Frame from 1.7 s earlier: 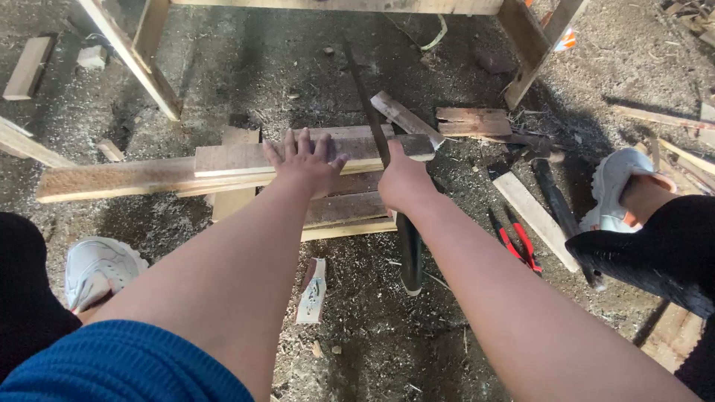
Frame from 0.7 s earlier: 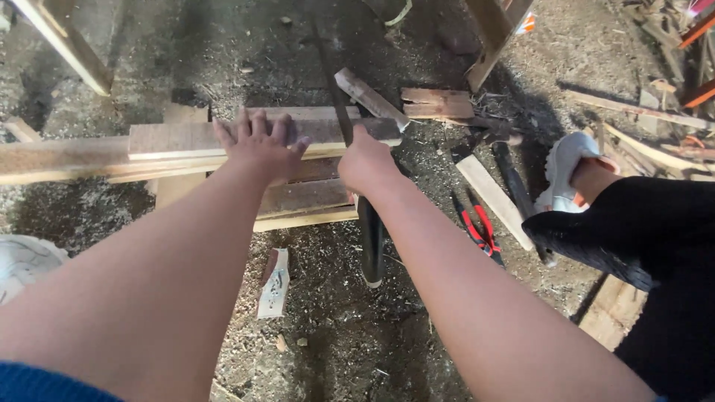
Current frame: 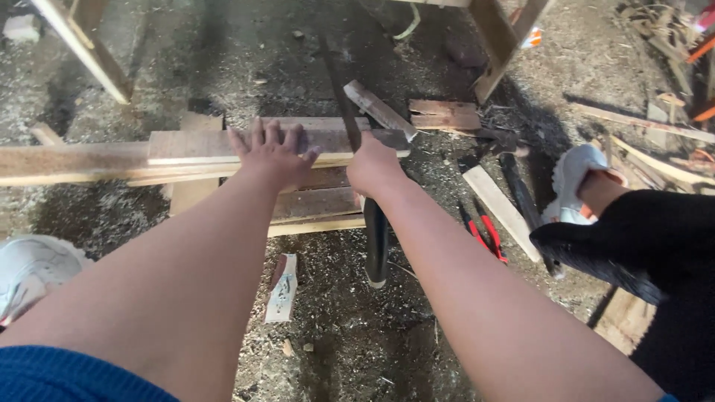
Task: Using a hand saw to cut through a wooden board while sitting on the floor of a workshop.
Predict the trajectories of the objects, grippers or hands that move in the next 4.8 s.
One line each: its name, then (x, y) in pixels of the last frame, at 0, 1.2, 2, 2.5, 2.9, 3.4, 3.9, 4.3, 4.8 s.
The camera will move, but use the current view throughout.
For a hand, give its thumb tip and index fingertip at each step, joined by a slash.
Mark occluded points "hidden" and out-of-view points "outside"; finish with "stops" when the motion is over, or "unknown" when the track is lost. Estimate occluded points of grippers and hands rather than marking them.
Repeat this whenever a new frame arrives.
hand saw with black handle: (356, 145) (356, 137) (372, 157) (363, 167) (365, 181) (360, 159) (356, 152) (364, 167) (368, 159)
right hand: (359, 168)/(364, 141) (354, 157)/(355, 134) (369, 168)/(368, 135) (367, 178)/(367, 156) (366, 198)/(370, 174) (369, 177)/(365, 158) (366, 175)/(367, 147) (367, 184)/(367, 166) (373, 167)/(368, 159)

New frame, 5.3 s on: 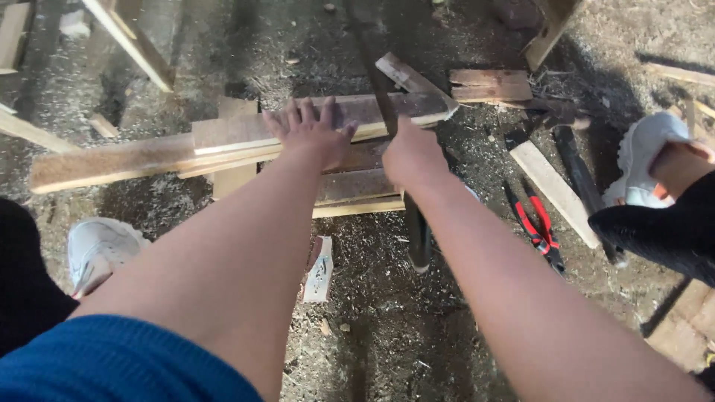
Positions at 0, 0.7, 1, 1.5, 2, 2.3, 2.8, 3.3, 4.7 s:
hand saw with black handle: (392, 130) (394, 127) (391, 130) (394, 134) (393, 139) (393, 133) (396, 131) (391, 134) (395, 151)
right hand: (398, 147)/(396, 136) (397, 151)/(400, 130) (402, 149)/(400, 127) (400, 150)/(403, 137) (396, 164)/(394, 146) (397, 160)/(398, 138) (403, 153)/(396, 130) (401, 161)/(402, 125) (400, 169)/(386, 108)

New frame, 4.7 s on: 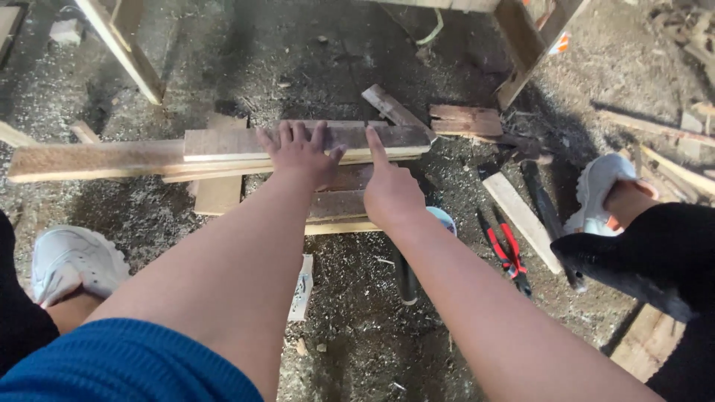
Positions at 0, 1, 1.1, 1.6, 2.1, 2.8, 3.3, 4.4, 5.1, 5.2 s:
hand saw with black handle: (380, 173) (380, 141) (377, 143) (375, 158) (373, 148) (378, 155) (385, 160) (376, 144) (375, 139) (374, 147)
right hand: (384, 190)/(372, 133) (394, 164)/(382, 117) (390, 174)/(379, 125) (381, 186)/(379, 133) (379, 173)/(374, 126) (378, 177)/(378, 124) (387, 175)/(386, 129) (382, 162)/(376, 114) (380, 174)/(374, 117) (380, 171)/(374, 114)

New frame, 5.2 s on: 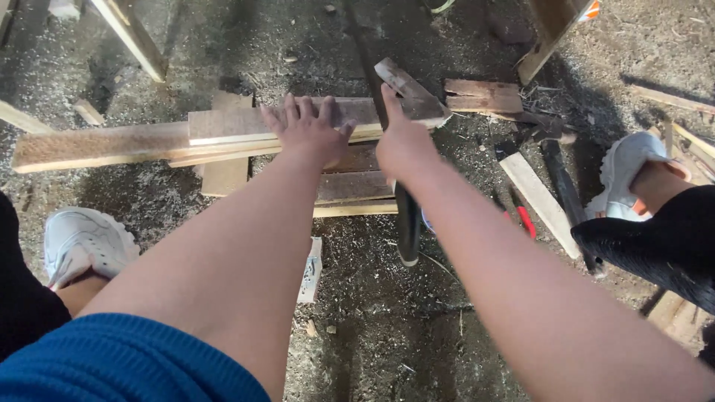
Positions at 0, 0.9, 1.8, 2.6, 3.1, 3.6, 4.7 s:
hand saw with black handle: (384, 123) (388, 127) (392, 144) (390, 140) (388, 128) (388, 128) (393, 134)
right hand: (391, 149)/(385, 88) (392, 152)/(390, 92) (401, 170)/(399, 111) (394, 157)/(399, 108) (399, 154)/(395, 102) (394, 154)/(390, 102) (397, 149)/(397, 102)

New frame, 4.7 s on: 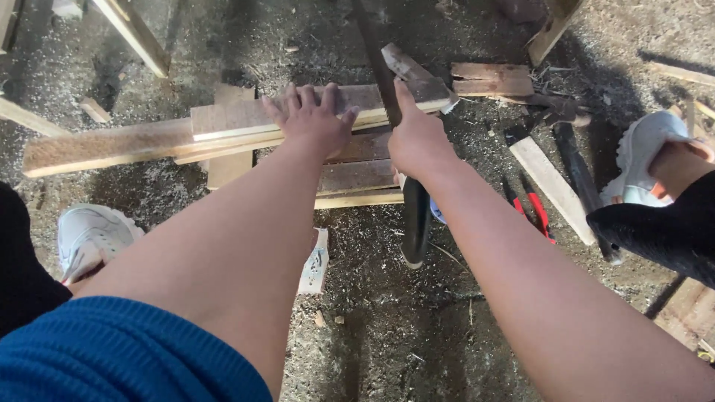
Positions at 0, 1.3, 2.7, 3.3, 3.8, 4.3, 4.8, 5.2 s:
hand saw with black handle: (394, 121) (394, 120) (393, 124) (395, 117) (393, 113) (387, 106) (389, 104) (388, 112)
right hand: (399, 136)/(398, 87) (406, 148)/(398, 90) (396, 146)/(394, 81) (404, 141)/(399, 74) (405, 138)/(400, 72) (391, 134)/(388, 73) stops

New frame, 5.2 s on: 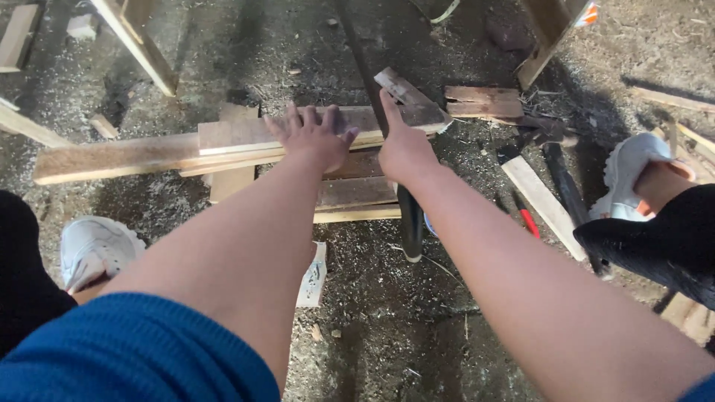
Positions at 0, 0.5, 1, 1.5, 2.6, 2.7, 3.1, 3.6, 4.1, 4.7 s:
right hand: (386, 155)/(384, 94) (396, 149)/(393, 98) (405, 146)/(403, 88) (400, 146)/(391, 85) (395, 160)/(394, 103) (394, 157)/(390, 101) (399, 146)/(391, 88) (401, 156)/(397, 93) (396, 163)/(396, 106) (390, 148)/(391, 100)

